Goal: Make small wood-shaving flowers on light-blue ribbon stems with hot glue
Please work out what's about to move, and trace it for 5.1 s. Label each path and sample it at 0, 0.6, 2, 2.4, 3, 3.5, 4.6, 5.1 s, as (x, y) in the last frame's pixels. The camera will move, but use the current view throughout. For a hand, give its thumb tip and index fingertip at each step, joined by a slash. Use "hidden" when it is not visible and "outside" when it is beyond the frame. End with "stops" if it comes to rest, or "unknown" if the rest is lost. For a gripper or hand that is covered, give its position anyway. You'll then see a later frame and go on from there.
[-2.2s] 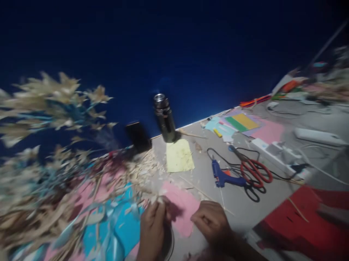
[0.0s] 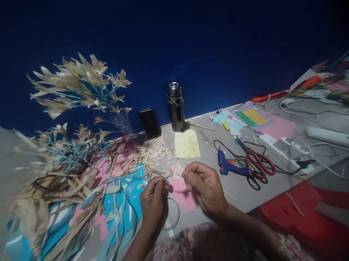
wood-shaving flower on a light-blue stem: (167, 177) (168, 177) hidden (163, 189) (181, 193) (162, 176) (186, 154) (177, 160)
right hand: (185, 174)/(183, 179) (195, 176)/(194, 180) unknown

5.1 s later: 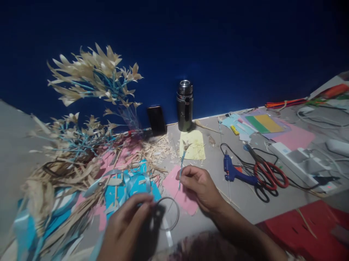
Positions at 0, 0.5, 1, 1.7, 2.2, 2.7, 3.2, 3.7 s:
wood-shaving flower on a light-blue stem: (183, 159) (180, 161) (179, 165) (186, 165) (171, 163) (173, 165) (178, 163) (167, 168)
left hand: (150, 205)/(149, 200) (180, 182)/(176, 191) (180, 190)/(175, 201) (181, 185)/(178, 191) (176, 188)/(173, 194) (177, 190)/(176, 198) (187, 194)/(186, 204) (178, 178)/(173, 184)
right hand: (179, 179)/(182, 182) (192, 169)/(185, 172) (176, 183)/(175, 187) (181, 179)/(181, 193) (181, 186)/(185, 193) (182, 179)/(185, 182) (180, 180)/(183, 189) (178, 180)/(183, 196)

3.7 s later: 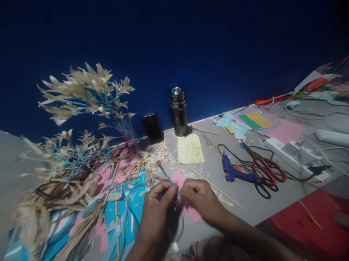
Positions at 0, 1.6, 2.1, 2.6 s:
wood-shaving flower on a light-blue stem: (166, 176) (163, 191) (179, 173) (196, 155)
right hand: (179, 187)/(185, 204) (179, 195)/(176, 195) (184, 196)/(181, 194) (210, 175)/(209, 179)

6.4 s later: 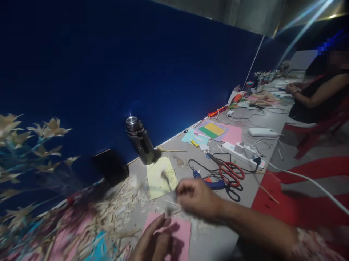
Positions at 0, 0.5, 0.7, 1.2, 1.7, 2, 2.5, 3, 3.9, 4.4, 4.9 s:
wood-shaving flower on a light-blue stem: (170, 185) (175, 144) (176, 147) stops
right hand: (178, 198)/(177, 196) (177, 143)/(179, 141) (180, 169)/(177, 173) outside outside outside outside outside (173, 223)/(173, 231) outside/(171, 255) unknown

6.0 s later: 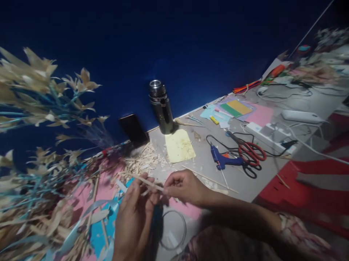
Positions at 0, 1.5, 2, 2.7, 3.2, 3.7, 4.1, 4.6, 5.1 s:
thin wood-shaving strip: (149, 183) (161, 182) (165, 186) (173, 195) (154, 205) (165, 194) (166, 195) (166, 204) (165, 188)
right hand: (163, 192)/(166, 192) (168, 191)/(167, 190) (176, 182)/(174, 182) (173, 204)/(177, 206) (169, 185)/(165, 183) (171, 186)/(163, 186) (169, 191)/(163, 194) (165, 202)/(157, 206) (166, 187)/(165, 185)

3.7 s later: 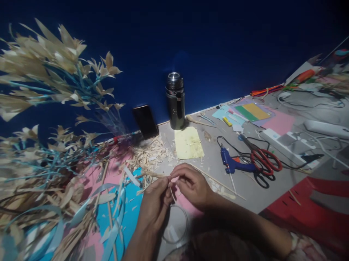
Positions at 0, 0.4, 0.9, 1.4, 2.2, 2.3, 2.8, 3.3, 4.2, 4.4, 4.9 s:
thin wood-shaving strip: (172, 189) (173, 190) (172, 199) (171, 183) (171, 188) (170, 189) (170, 191) (173, 186) (166, 185) (167, 187) (168, 188)
left hand: (170, 178)/(171, 185) (172, 181)/(172, 189) (176, 185)/(175, 187) (171, 180)/(173, 181) (171, 181)/(171, 183) (171, 180)/(171, 182) (170, 180)/(169, 184) (172, 183)/(176, 178) (164, 179)/(164, 178) (169, 181)/(169, 179) (165, 180)/(166, 184)
right hand: (178, 182)/(171, 181) (176, 186)/(170, 189) (171, 197)/(163, 199) (173, 182)/(171, 180) (173, 190)/(174, 191) (173, 190)/(173, 192) (175, 197)/(175, 199) (176, 191)/(178, 194) (171, 191)/(171, 193) (170, 189)/(173, 195) (170, 188)/(177, 194)

